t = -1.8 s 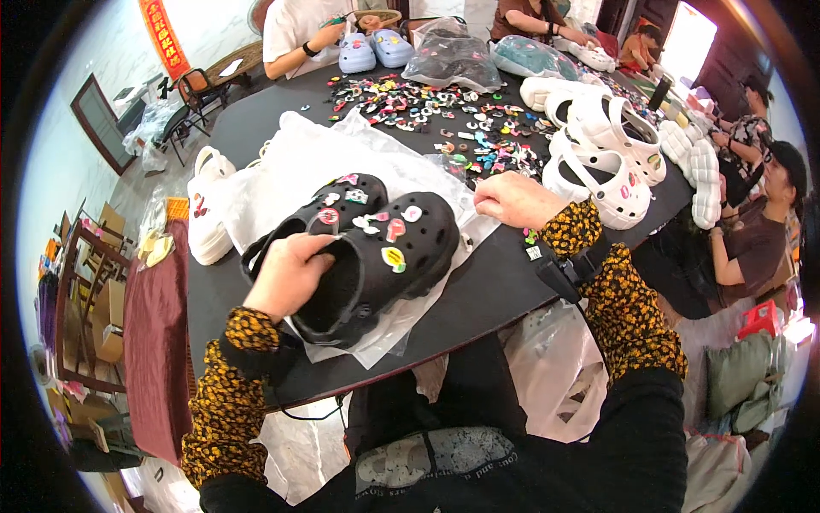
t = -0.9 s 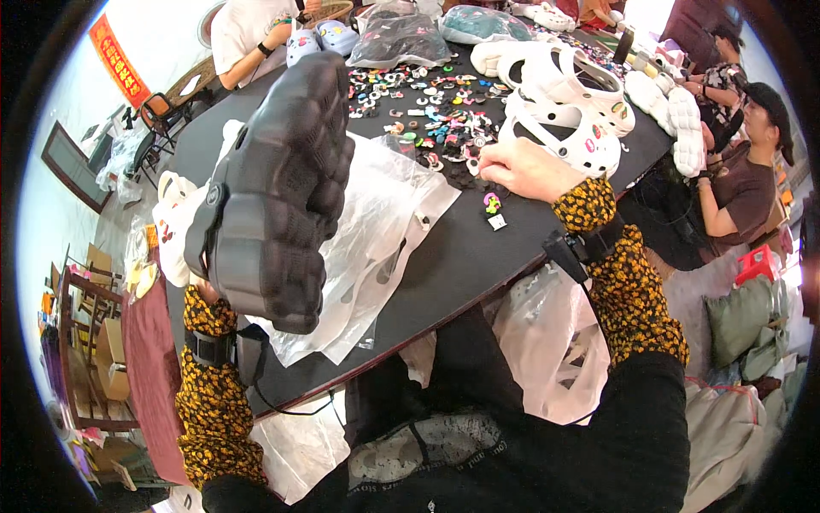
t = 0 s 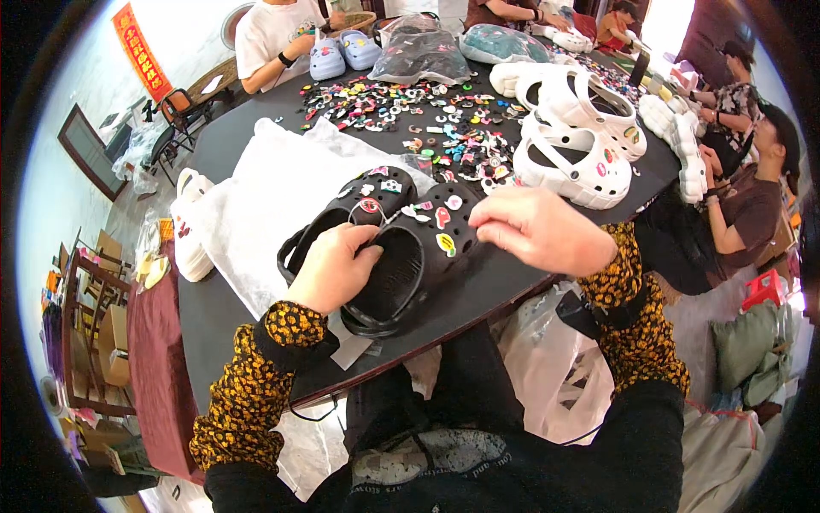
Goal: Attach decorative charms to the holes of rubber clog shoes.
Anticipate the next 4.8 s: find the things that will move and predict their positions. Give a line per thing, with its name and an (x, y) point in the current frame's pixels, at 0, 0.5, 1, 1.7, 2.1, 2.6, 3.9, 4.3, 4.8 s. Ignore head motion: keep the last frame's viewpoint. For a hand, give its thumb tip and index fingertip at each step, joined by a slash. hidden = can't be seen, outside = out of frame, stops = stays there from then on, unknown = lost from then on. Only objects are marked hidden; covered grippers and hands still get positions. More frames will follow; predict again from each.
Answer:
pair of black clogs with charms: (382, 246) (375, 251) (374, 246) (378, 251) (398, 254) (396, 279) (392, 271) (420, 197) (571, 28)
left hand: (372, 250)/(372, 230) (286, 238)/(291, 231) (305, 272)/(315, 247) (312, 287)/(311, 261) (303, 230)/(310, 213) (330, 205)/(332, 204) (292, 241)/(296, 246) (289, 245)/(294, 250) (286, 253)/(292, 255)
right hand: (487, 236)/(481, 225) (411, 296)/(394, 270) (389, 290)/(372, 247) (393, 297)/(377, 267) (412, 314)/(389, 282) (418, 323)/(396, 299) (379, 311)/(371, 284) (411, 171)/(414, 153) (548, 39)/(548, 25)

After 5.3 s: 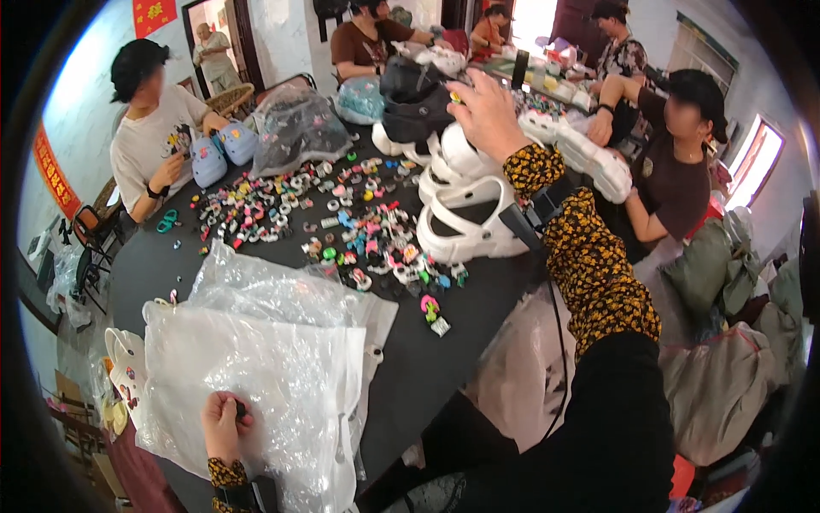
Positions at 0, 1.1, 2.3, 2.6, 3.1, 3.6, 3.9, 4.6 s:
pair of white clogs with black insoles: hidden hidden hidden hidden hidden hidden (533, 443) (614, 356)
clear plastic bag printed SLIPPER: hidden hidden hidden hidden hidden hidden (539, 441) (624, 353)
left hand: (228, 398)/(236, 402) (235, 282)/(229, 256) (326, 450)/(291, 418) (278, 451)/(260, 418) unknown
right hand: (451, 110)/(450, 89) (546, 375)/(544, 369) (525, 404)/(522, 399) (505, 434)/(502, 433) (521, 421)/(526, 413) (518, 422)/(519, 425) (554, 417)/(551, 420) (682, 327)/(676, 321)

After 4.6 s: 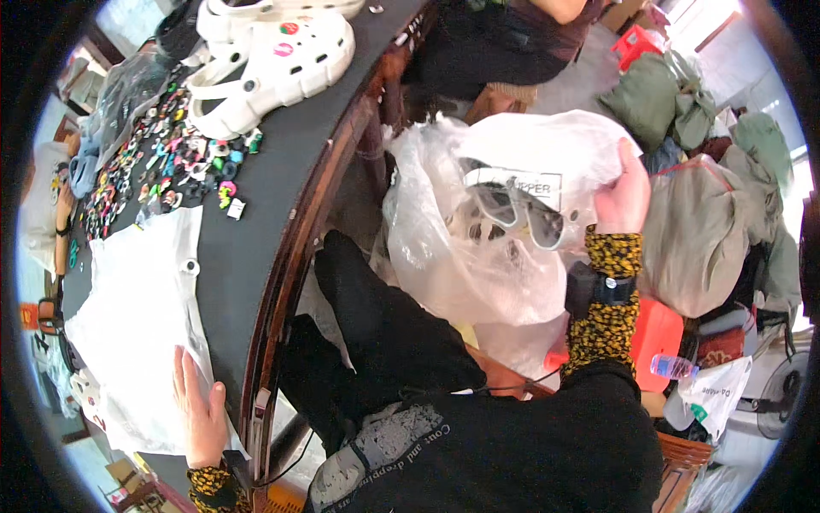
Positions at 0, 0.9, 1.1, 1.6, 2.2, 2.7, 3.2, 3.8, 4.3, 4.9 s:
pair of white clogs with black insoles: (532, 186) (84, 228) (66, 327) (96, 361) (120, 339) (120, 339) (120, 339) (119, 354) (122, 356) (165, 366)
clear plastic bag printed SLIPPER: (538, 180) (49, 253) (48, 346) (80, 365) (118, 350) (123, 352) (117, 357) (123, 355) (132, 336) (205, 329)
left hand: (211, 389)/(183, 351) (189, 451)/(148, 392) (166, 445)/(163, 391) (104, 449)/(99, 419) (103, 378)/(94, 363) (179, 381)/(156, 376) (109, 387)/(110, 395) (119, 406)/(115, 403) (142, 402)/(142, 398) (125, 403)/(145, 394)

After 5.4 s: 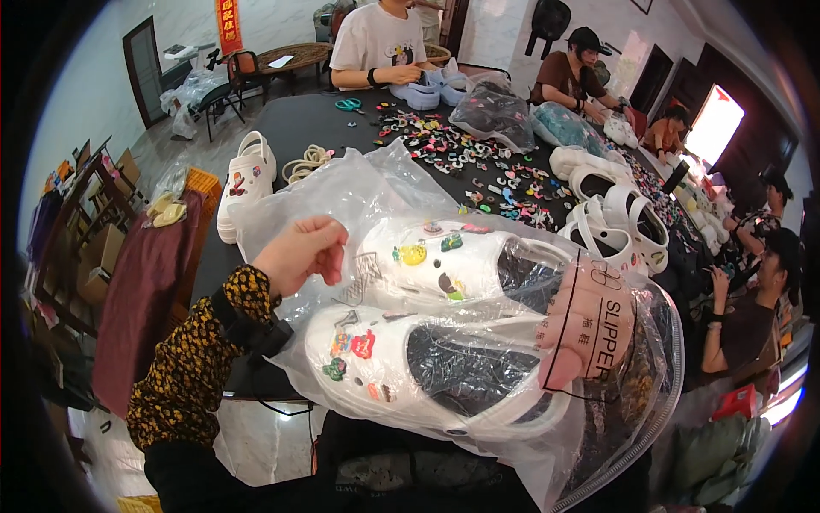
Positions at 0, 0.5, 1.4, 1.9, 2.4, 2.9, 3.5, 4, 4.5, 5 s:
pair of white clogs with black insoles: (442, 327) (457, 344) (476, 313) (502, 293) (494, 298) (485, 294) (544, 321) (535, 223) (407, 253) (420, 215)
clear plastic bag printed SLIPPER: (480, 344) (497, 358) (419, 290) (428, 282) (425, 279) (373, 257) (422, 211) stops
left hand: (338, 224)/(341, 247) (369, 240)/(370, 249) (291, 164)/(296, 171) (322, 271)/(328, 288) (313, 225)/(316, 230) (294, 198)/(294, 201) (264, 214)/(270, 175) (297, 336)/(321, 281) (311, 262)/(319, 226) (378, 271)/(385, 206)
right hand: (504, 374)/(515, 349) (550, 383)/(562, 349) (568, 322)/(580, 330) (600, 279)/(601, 273) (584, 290)/(588, 296) (551, 275)/(564, 288) (641, 289)/(633, 285) (684, 179)/(660, 200) (439, 217)/(459, 238) (461, 137)/(465, 171)

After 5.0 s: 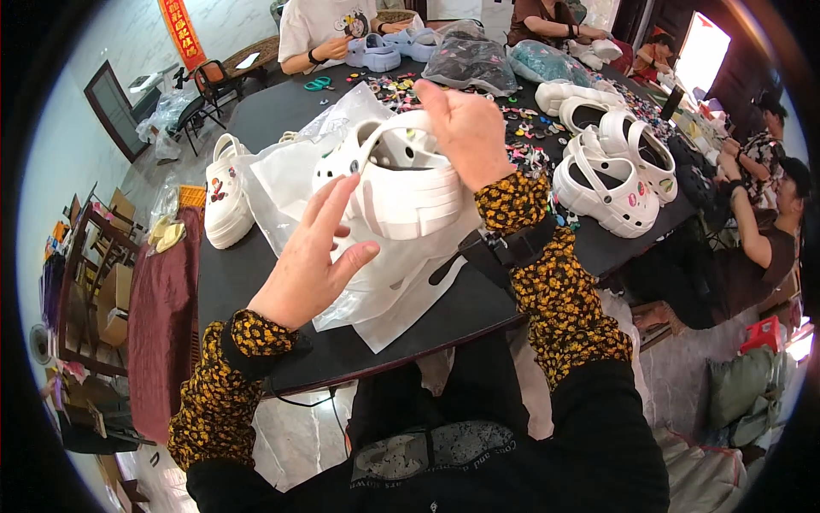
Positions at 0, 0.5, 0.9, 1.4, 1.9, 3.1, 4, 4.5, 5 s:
pair of white clogs with black insoles: (395, 177) (386, 232) (388, 234) (382, 234) stops
dark blue and red charm: hidden hidden hidden hidden hidden hidden (536, 183) (444, 188) (436, 191)
left hand: (360, 245)/(353, 176) (313, 223)/(298, 182) (365, 238)/(345, 204) (362, 268)/(359, 225) (339, 277)/(351, 247) stops
right hand: (417, 86)/(434, 121) (471, 201)/(462, 192) (550, 171)/(537, 167) (569, 184)/(559, 179) (525, 204)/(522, 202) (520, 215)/(519, 207) (544, 181)/(537, 175) (455, 181)/(445, 178) (449, 191)/(440, 184)

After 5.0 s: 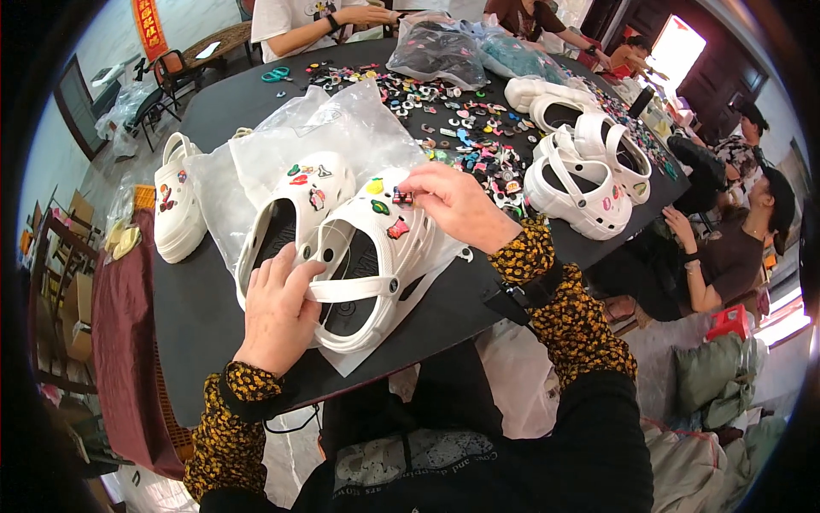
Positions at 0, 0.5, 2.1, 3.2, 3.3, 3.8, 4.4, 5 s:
dark blue and red charm: (402, 196) (404, 198) (437, 156) hidden hidden hidden hidden hidden
rainbow-coloured charm: hidden hidden hidden (506, 188) (509, 188) (495, 179) (391, 185) (405, 200)
right hand: (417, 196)/(407, 188) (417, 198)/(407, 189) (450, 159)/(446, 153) (513, 186)/(508, 179) (516, 184)/(513, 179) (506, 178)/(496, 171) (401, 183)/(389, 182) (403, 187)/(404, 182)

